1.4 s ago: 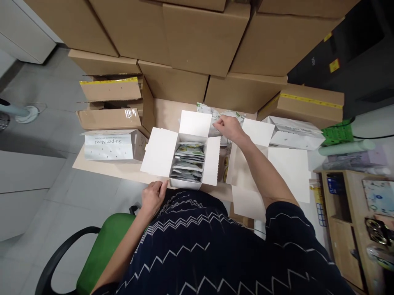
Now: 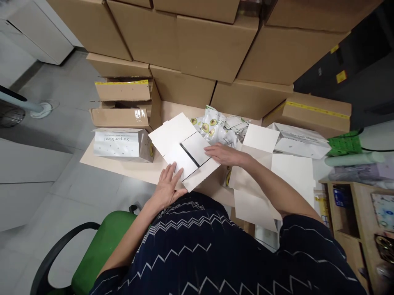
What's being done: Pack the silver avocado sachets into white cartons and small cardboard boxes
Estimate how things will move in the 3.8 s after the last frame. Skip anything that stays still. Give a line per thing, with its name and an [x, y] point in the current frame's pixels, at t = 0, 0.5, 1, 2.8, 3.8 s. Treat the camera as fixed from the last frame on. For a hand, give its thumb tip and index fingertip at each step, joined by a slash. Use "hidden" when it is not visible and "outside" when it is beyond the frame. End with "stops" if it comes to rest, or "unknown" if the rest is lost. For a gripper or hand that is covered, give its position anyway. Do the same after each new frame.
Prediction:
white avocado carton filled with sachets: [187, 157] [188, 157] [186, 157] [183, 153] [182, 104]
left hand: [185, 189]/[181, 168] [188, 185]/[186, 170] [177, 169]/[165, 158] [176, 171]/[181, 156] [177, 114]/[178, 101]
right hand: [211, 157]/[203, 158] [225, 163]/[206, 159] [203, 151]/[201, 140] [193, 126]/[191, 123] [202, 146]/[197, 145]

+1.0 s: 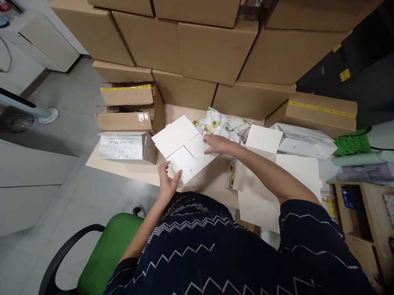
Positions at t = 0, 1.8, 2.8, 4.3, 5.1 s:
white avocado carton filled with sachets: [188, 159] [186, 156] [184, 107] stops
open white carton: [257, 172] [257, 172] [257, 172] [206, 172] [181, 172]
white Super Meal carton of sachets: [304, 142] [304, 142] [304, 142] [304, 142] [269, 171]
pile of silver avocado sachets: [223, 129] [223, 129] [226, 126] [231, 129] [231, 129]
left hand: [181, 170]/[169, 160] [179, 173]/[183, 158] [179, 116]/[180, 104] [176, 170]/[179, 152] [161, 179]/[156, 162]
right hand: [205, 152]/[203, 142] [195, 127]/[193, 125] [204, 148]/[200, 146] [243, 151]/[240, 149] [249, 175]/[248, 180]

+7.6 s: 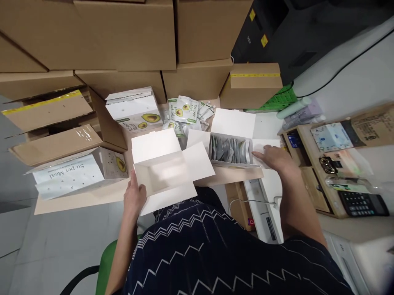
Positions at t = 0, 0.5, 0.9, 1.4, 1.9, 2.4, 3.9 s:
open white carton: [162, 174] [162, 174] [164, 175] [163, 175] [164, 178] [163, 180] [154, 181]
silver avocado sachet: hidden hidden [218, 150] [217, 145] [225, 117] [160, 172] hidden
right hand: [253, 153]/[262, 155] [241, 138]/[246, 141] [210, 152]/[215, 154] [222, 139]/[224, 145] [238, 115]/[233, 125] [151, 167]/[156, 169] unknown

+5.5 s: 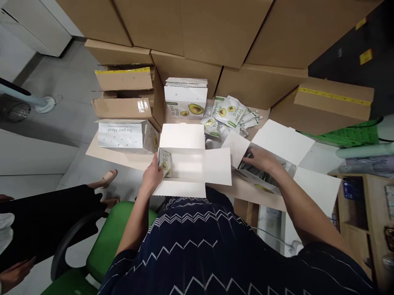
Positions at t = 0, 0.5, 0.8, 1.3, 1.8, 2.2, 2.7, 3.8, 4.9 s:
silver avocado sachet: [247, 159] [247, 160] [265, 154] [194, 156] [169, 164] [170, 163] [170, 163] hidden hidden
silver avocado sachet: [211, 126] [211, 126] [211, 126] [211, 126] [211, 126] [211, 126] [210, 125] hidden [175, 164]
left hand: [160, 168]/[156, 153] [160, 168]/[156, 153] [160, 168]/[156, 153] [161, 164]/[157, 153] [166, 163]/[158, 154] [163, 168]/[157, 154] [163, 167]/[157, 154] [165, 166]/[158, 154] [168, 168]/[158, 154]
right hand: [243, 157]/[246, 155] [251, 159]/[252, 165] [282, 154]/[281, 162] [200, 153]/[207, 158] [170, 169]/[168, 165] [181, 145]/[179, 146] [211, 135]/[210, 128] unknown

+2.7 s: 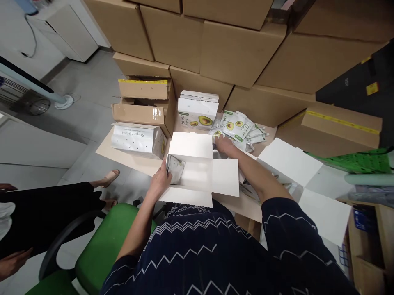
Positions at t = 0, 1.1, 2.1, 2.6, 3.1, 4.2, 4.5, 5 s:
silver avocado sachet: [217, 137] hidden [181, 172] [181, 170] [181, 170] hidden hidden hidden
silver avocado sachet: hidden hidden [230, 146] [234, 136] [238, 127] [184, 171] stops
left hand: [169, 173]/[164, 159] [171, 172]/[165, 159] [173, 174]/[165, 160] stops

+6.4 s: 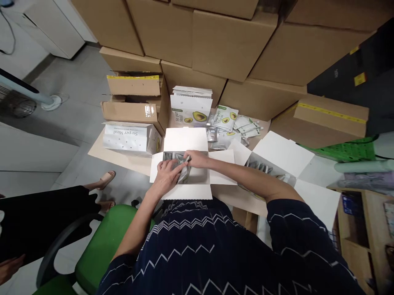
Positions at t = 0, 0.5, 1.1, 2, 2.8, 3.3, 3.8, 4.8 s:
silver avocado sachet: hidden hidden hidden [253, 173] [207, 169] [192, 169] [193, 165] [195, 168]
left hand: [177, 173]/[186, 163] [179, 174]/[185, 174] [180, 174]/[186, 172] [181, 175]/[187, 173] [184, 176]/[191, 171] [184, 176]/[190, 170] stops

